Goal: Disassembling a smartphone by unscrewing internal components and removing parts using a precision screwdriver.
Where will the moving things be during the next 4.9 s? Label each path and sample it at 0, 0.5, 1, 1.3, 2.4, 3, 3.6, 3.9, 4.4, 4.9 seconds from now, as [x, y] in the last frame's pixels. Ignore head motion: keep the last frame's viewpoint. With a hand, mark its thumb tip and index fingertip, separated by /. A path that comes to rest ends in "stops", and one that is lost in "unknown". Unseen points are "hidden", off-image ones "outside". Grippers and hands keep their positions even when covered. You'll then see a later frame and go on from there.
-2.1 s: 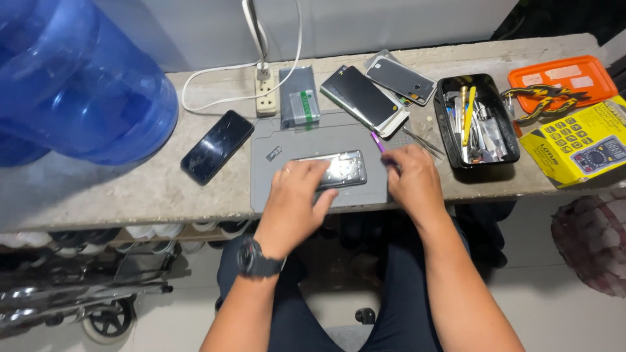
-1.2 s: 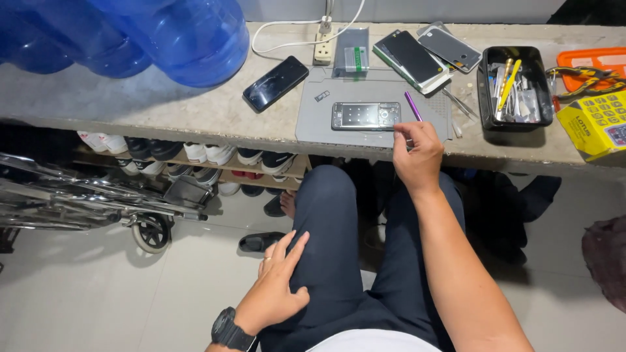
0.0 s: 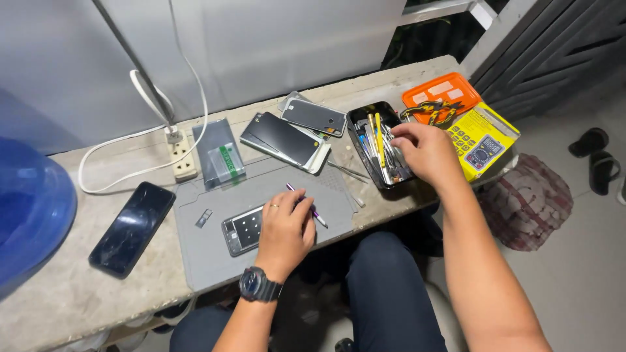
gold precision screwdriver: [373, 130] [367, 129] [359, 128] [319, 146] [310, 163] [261, 164] [264, 164] [265, 165] [273, 168] [285, 172]
purple precision screwdriver: [307, 205] [307, 205] [307, 205] [307, 205] [307, 205] [307, 197] [306, 188] [312, 187] [380, 137] [386, 148]
left hand: [306, 215]/[311, 201] [312, 205]/[315, 194] [301, 195]/[304, 184] [253, 188]/[258, 178] [291, 195]/[299, 184] [264, 176]/[270, 172] [267, 179]/[271, 176] [268, 178]/[272, 176] [276, 184]/[278, 179] [281, 189]/[281, 180]
right hand: [399, 140]/[391, 133] [386, 120]/[383, 118] [366, 107]/[367, 95] [326, 127]/[326, 116] [310, 139]/[315, 136] [311, 203]/[309, 192] [311, 191]/[311, 180] [315, 193]/[316, 179] [389, 141]/[392, 131] [285, 167]/[284, 160]

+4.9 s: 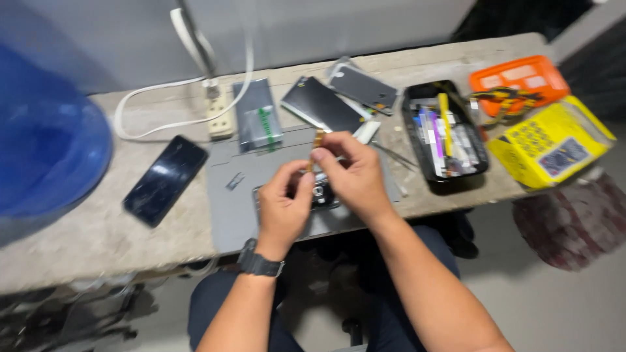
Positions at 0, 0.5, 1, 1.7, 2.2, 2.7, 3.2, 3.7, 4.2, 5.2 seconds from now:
gold precision screwdriver: [315, 154] [312, 161] [309, 155] [315, 157] [375, 117] [286, 154] [285, 158] [292, 162] [293, 163] [329, 147]
left hand: [309, 174]/[310, 163] [306, 172]/[313, 173] [297, 168]/[310, 169] [304, 169]/[316, 171] [292, 165]/[305, 165] [260, 155]/[258, 151] [272, 156]/[268, 152] [281, 158]/[277, 153] [283, 159]/[279, 153] [316, 178]/[293, 147]
right hand: [316, 150]/[315, 142] [313, 153]/[310, 156] [309, 153]/[313, 123] [311, 156]/[315, 129] [367, 114]/[378, 97] [306, 151]/[309, 134] [300, 155]/[305, 151] [315, 142]/[312, 176] [311, 149]/[310, 174] [337, 139]/[336, 138]

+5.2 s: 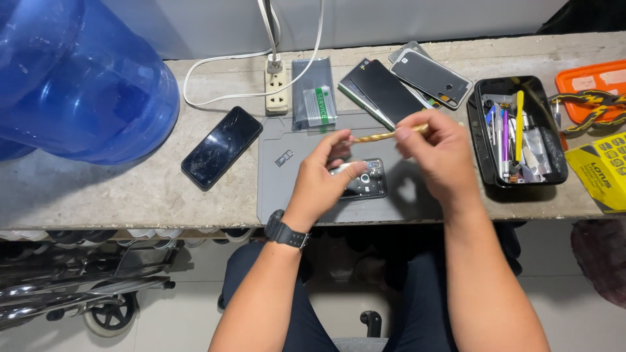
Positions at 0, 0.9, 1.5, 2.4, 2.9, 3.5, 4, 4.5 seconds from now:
gold precision screwdriver: [387, 135] [404, 131] [402, 131] [395, 143] [388, 144] [388, 142] [378, 135] [378, 145]
black phone screen on a white and green box: [383, 95] [383, 95] [383, 95] [383, 95] [383, 95] [383, 95] [385, 94] [372, 91]
gray phone back cover: [430, 77] [430, 77] [430, 77] [430, 77] [430, 77] [430, 77] [430, 77] [418, 70]
left hand: [368, 166]/[348, 132] [364, 200]/[361, 152] [364, 200]/[360, 151] [314, 134]/[332, 132] [382, 162]/[384, 156] [385, 153]/[379, 157] [386, 153]/[378, 152] [391, 156]/[375, 154]
right hand: [398, 128]/[397, 127] [397, 137]/[412, 95] [393, 140]/[403, 99] [380, 144]/[377, 125] [380, 148]/[375, 121] [380, 146]/[381, 119] [379, 124]/[404, 73] [392, 126]/[394, 83]

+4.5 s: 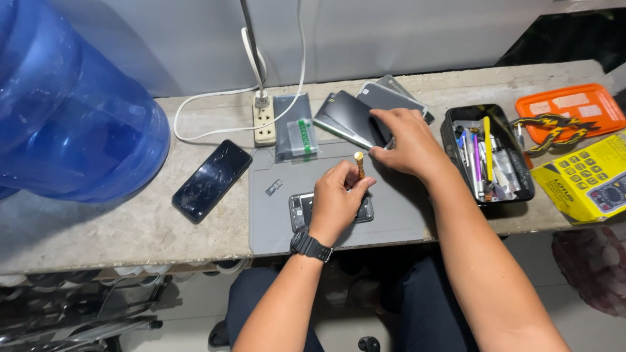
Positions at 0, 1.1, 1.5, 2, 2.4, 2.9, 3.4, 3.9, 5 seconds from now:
gold precision screwdriver: [361, 170] [377, 170] [373, 168] [374, 170] [377, 175] [375, 173] [372, 170] [370, 170] [380, 168]
left hand: [374, 180]/[359, 179] [368, 208]/[361, 177] [361, 194]/[357, 182] [359, 191]/[360, 184] [359, 191]/[361, 184] [363, 188]/[357, 189] [363, 188]/[356, 186] [364, 187]/[358, 186] [367, 204]/[359, 176]
right hand: [373, 152]/[372, 113] [373, 171]/[373, 151] [366, 168]/[370, 146] [375, 167]/[377, 143] [375, 166]/[382, 141] [369, 170]/[370, 147] [369, 173]/[367, 154] [369, 172]/[364, 153] [380, 168]/[387, 141]

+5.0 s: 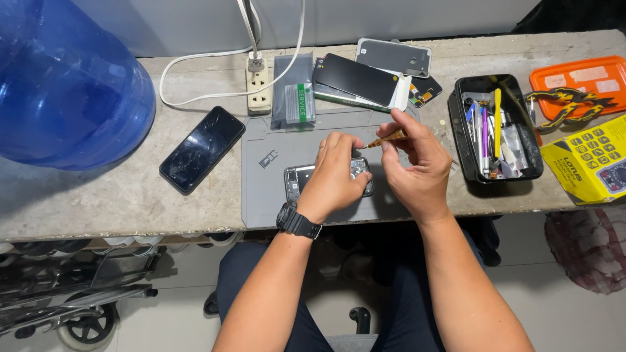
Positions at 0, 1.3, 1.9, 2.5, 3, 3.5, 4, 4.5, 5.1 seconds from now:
gold precision screwdriver: [384, 140] [328, 116] stops
metal tweezers: hidden [402, 156] [376, 159] [371, 157] stops
left hand: [367, 179]/[360, 149] [345, 131]/[350, 133] stops
right hand: [384, 141]/[393, 111] [413, 164]/[400, 149] [387, 159]/[375, 158] [386, 157]/[373, 158] [386, 154]/[375, 159] [381, 155]/[370, 156] [386, 152]/[370, 155] stops

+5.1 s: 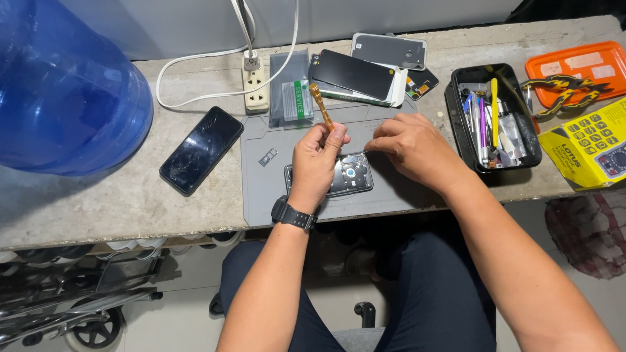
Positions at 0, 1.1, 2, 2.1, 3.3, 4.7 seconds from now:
gold precision screwdriver: [323, 110] [323, 108] [323, 108] [323, 108] [320, 107] [388, 135]
metal tweezers: [367, 152] [366, 152] [368, 152] [368, 152] [392, 127] hidden
left hand: [342, 126]/[346, 128] [342, 127]/[346, 128] [341, 126]/[345, 128] [341, 125]/[345, 128] [339, 125]/[343, 127] [347, 143]/[366, 134]
right hand: [386, 146]/[371, 151] [381, 147]/[368, 151] [381, 150]/[369, 154] [379, 152]/[369, 154] [398, 130]/[388, 124] [384, 137]/[393, 104]

